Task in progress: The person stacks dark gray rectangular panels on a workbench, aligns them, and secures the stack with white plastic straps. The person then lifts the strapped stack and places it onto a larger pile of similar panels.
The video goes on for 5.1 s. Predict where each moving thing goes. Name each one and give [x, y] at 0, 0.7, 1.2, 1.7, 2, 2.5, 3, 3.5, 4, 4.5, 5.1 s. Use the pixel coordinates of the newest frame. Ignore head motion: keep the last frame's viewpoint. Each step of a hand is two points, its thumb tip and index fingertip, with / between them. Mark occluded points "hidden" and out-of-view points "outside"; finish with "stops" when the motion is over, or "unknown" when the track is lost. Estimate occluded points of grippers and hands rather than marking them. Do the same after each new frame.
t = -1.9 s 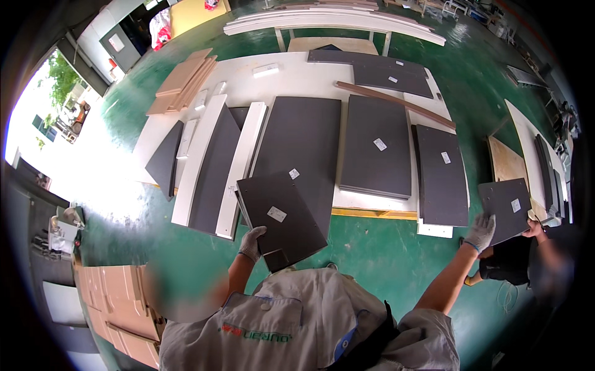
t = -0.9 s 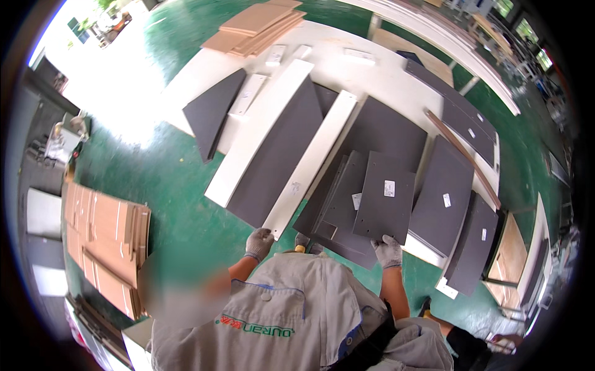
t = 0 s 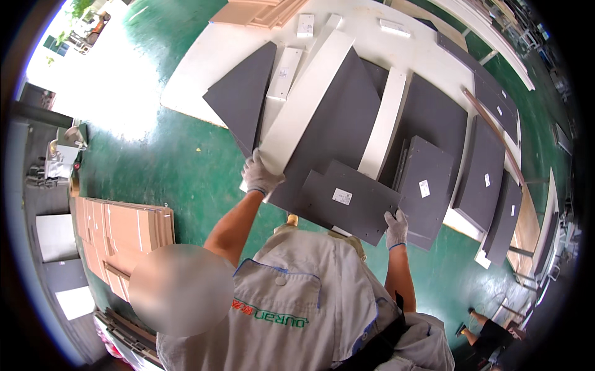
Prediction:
dark gray notched panel: [348, 201] [316, 197] stops
dark gray notched panel: [426, 187] [426, 187] [426, 187] [421, 185] [387, 139] [327, 141] [333, 148] [331, 157] [331, 157] [331, 157] [329, 149]
dark gray notched panel: hidden hidden hidden hidden [425, 178] [425, 178] [420, 183] [421, 147] [358, 93] [348, 100] [345, 101]
long white board: [303, 102] [266, 75] stops
left hand: [281, 176]/[256, 148] [254, 138]/[246, 119] [282, 179]/[276, 167] [281, 181]/[277, 170] [281, 181]/[275, 170] [282, 182]/[272, 170] [320, 147]/[311, 124] [403, 114]/[393, 103] [332, 89]/[318, 78] [308, 96]/[302, 92] [292, 118]/[282, 113]
right hand: [387, 213]/[390, 205] [351, 213]/[370, 214] [347, 214]/[345, 217] [422, 195]/[444, 206] [391, 154]/[419, 146] [342, 149]/[352, 116] [420, 196]/[439, 207] [427, 162]/[446, 170] [375, 97]/[394, 86] [378, 120]/[401, 119] [358, 183]/[371, 177]

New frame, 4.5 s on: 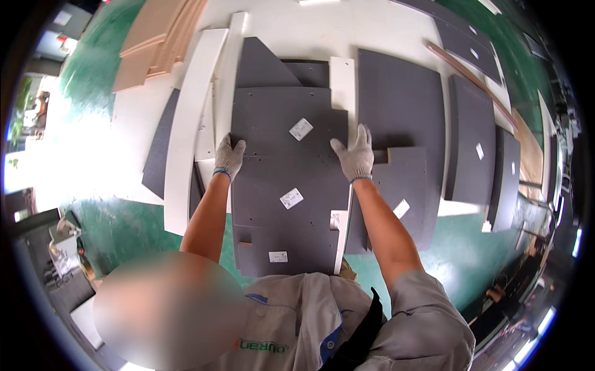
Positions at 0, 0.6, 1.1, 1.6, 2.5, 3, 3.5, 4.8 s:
dark gray notched panel: [285, 251] [285, 251] [283, 246] [280, 251] [289, 239] [290, 237] [292, 241] [284, 240]
dark gray notched panel: [290, 193] [289, 189] [289, 177] [290, 189] [299, 179] [292, 184] stops
short white board with label: [205, 125] [205, 125] [205, 125] [205, 125] [205, 125] [203, 126] [205, 115] [310, 69]
stack of large angled gray panels: [263, 72] [263, 72] [263, 72] [288, 177] [295, 157] stops
long narrow white board with holes: [343, 93] [343, 93] [346, 88] [341, 105] [345, 95] [342, 90] stops
left hand: [242, 140]/[235, 134] [234, 174]/[224, 166] [243, 230]/[244, 230] [245, 241]/[243, 241] [253, 228]/[249, 234] [217, 149]/[211, 137] [219, 134]/[200, 122] [242, 163]/[235, 159]
right hand: [334, 142]/[363, 126] [330, 221]/[344, 206] [326, 242]/[333, 241] [326, 252]/[328, 253] [340, 234]/[339, 236] [337, 245]/[344, 249] [336, 246]/[339, 251] [326, 246]/[336, 247]

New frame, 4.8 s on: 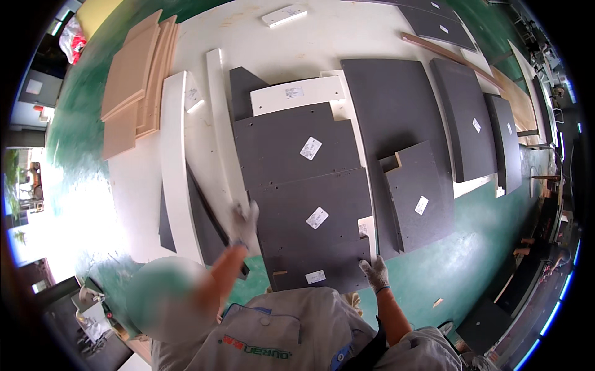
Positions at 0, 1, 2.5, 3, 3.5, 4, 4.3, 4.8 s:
dark gray notched panel: [319, 267] [327, 298] [398, 272] [379, 244] [364, 282] [383, 320] [385, 334] [391, 335]
dark gray notched panel: [312, 212] [323, 253] [347, 306] [345, 300] [332, 325] [342, 354] [346, 360] [349, 361]
dark gray notched panel: [297, 147] [310, 189] [273, 332] [309, 346] [305, 360] outside outside outside
short white board with label: [297, 94] [308, 132] [217, 342] [279, 369] outside outside outside outside
stack of large angled gray panels: [307, 185] [316, 225] [308, 310] [327, 309] [319, 331] [326, 355] [328, 358] [335, 358]
long narrow white board with holes: [344, 111] [360, 165] hidden hidden hidden hidden hidden hidden
left hand: [257, 205]/[248, 203] [266, 264]/[281, 263] [350, 341]/[356, 327] [372, 323]/[381, 302] [357, 342]/[365, 323] [359, 363]/[362, 352] [398, 358]/[402, 353] [403, 332]/[395, 328]
right hand: [360, 260]/[369, 258] [371, 258]/[367, 257] [345, 254]/[337, 241] [321, 256]/[315, 246] [313, 289]/[309, 278] [337, 329]/[333, 319] [347, 339]/[341, 331] [359, 337]/[351, 316]

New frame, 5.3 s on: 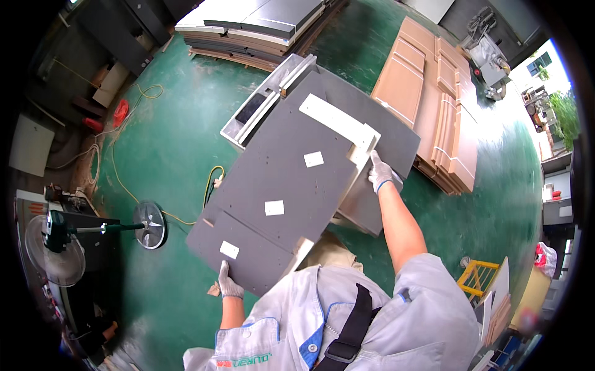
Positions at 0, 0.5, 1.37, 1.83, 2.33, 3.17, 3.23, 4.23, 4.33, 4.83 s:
dark gray notched panel: [239, 252] [238, 251] [229, 258] [234, 252] [233, 251] [234, 256] [233, 255] [232, 252] [232, 252] [226, 246]
dark gray notched panel: [274, 204] [271, 209] [261, 214] [266, 206] [268, 203] [271, 213] [271, 211] [268, 208] stops
dark gray notched panel: [309, 153] [303, 165] [288, 167] [299, 155] [302, 152] [312, 177] [311, 175] [307, 165] [306, 165] [300, 163]
short white board with label: [337, 121] [331, 128] [319, 129] [328, 123] [331, 120] [340, 133] [338, 134] [336, 130] [343, 137] [334, 124]
stack of large angled gray panels: [286, 185] [281, 196] [267, 198] [277, 185] [281, 182] [292, 208] [289, 205] [287, 197] [286, 198] [281, 193]
white plastic strap: [397, 176] [397, 176] [381, 171] [465, 138] [412, 106] [351, 81] [353, 77] [293, 95] [282, 93] [292, 94]
left hand: [223, 263]/[229, 257] [219, 269]/[225, 265] [215, 267]/[222, 262] [217, 260]/[225, 256] [221, 260]/[228, 256] [227, 274]/[228, 269] [227, 272]/[228, 267] [224, 266]/[229, 262] [224, 266]/[228, 262] [215, 260]/[227, 257]
right hand: [373, 152]/[369, 164] [351, 145]/[355, 153] [405, 170]/[401, 178] [548, 111]/[542, 108] unknown

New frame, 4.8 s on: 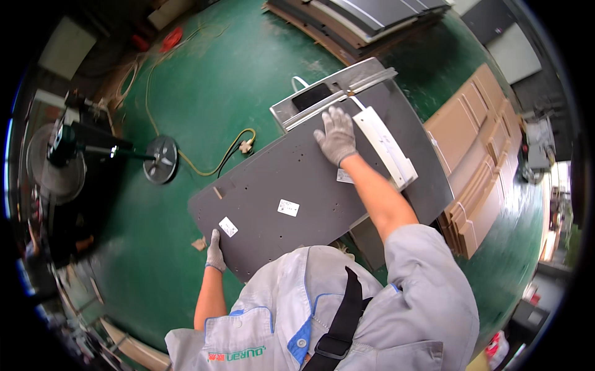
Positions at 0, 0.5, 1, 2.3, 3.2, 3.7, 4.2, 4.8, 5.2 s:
dark gray notched panel: [233, 232] [240, 235] [256, 232] [273, 211] [275, 209] [276, 208] stops
dark gray notched panel: [286, 204] [290, 200] [308, 192] [322, 176] [322, 176] [322, 177] [329, 167] stops
dark gray notched panel: [335, 169] [338, 154] [354, 146] [372, 141] [372, 141] [375, 141] [376, 139] stops
short white board with label: [384, 147] [380, 139] [393, 129] [407, 124] [407, 124] [413, 123] stops
stack of large angled gray panels: [303, 188] [304, 173] [319, 166] [342, 158] stops
white plastic strap: [358, 103] [359, 104] [371, 94] [380, 85] [380, 85] [389, 84] [385, 87] stops
left hand: [215, 230]/[228, 230] [219, 227]/[230, 226] [232, 226]/[243, 224] [332, 93]/[331, 90] [318, 65]/[317, 65] [288, 128]/[273, 107] [251, 196]/[252, 195] [234, 175]/[222, 160] [238, 172]/[242, 168]
right hand: [318, 134]/[327, 115] [325, 234]/[322, 238] [345, 224]/[341, 230] [439, 201]/[443, 188] [456, 224]/[459, 219] [447, 232]/[449, 229] [319, 230]/[338, 232] [304, 234]/[323, 238] [300, 238]/[310, 239]

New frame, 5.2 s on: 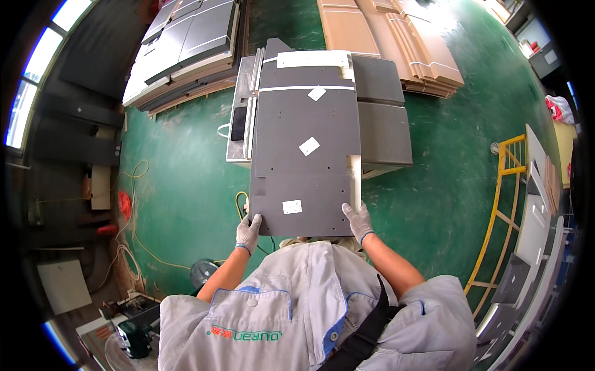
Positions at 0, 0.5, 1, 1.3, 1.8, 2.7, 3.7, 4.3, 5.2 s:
dark gray notched panel: [301, 206] [304, 204] [312, 188] [302, 161] [299, 166] [302, 158] stops
dark gray notched panel: [307, 146] [311, 144] [316, 128] [307, 105] [305, 112] [308, 107] stops
dark gray notched panel: [308, 91] [309, 90] [312, 75] [305, 57] [307, 63] [308, 60] stops
short white board with label: [311, 59] [310, 59] [309, 47] [305, 30] stops
stack of large angled gray panels: [306, 132] [311, 128] [315, 114] [306, 94] [304, 101] [308, 97] stops
white plastic strap: [271, 60] [268, 60] [269, 48] [268, 33] [274, 33] stops
white plastic strap: [307, 88] [309, 88] [310, 74] [303, 57] [305, 64] [307, 62] [314, 63] stops
white plastic strap: hidden hidden hidden [386, 105] [386, 105] [374, 61] [345, 44] [339, 43] [294, 75]
left hand: [258, 216]/[258, 213] [267, 218]/[268, 217] [271, 201]/[272, 201] [266, 171]/[263, 176] [280, 195]/[273, 162] [273, 169]/[267, 142] [314, 58]/[312, 46] [328, 42]/[330, 33] [199, 86]/[199, 82]
right hand: [343, 205]/[352, 199] [346, 209]/[353, 212] [358, 191]/[361, 199] [347, 164]/[357, 178] [356, 108]/[363, 111] [349, 75]/[351, 77] [348, 56]/[351, 56] [345, 57]/[347, 56] [405, 65]/[408, 63]

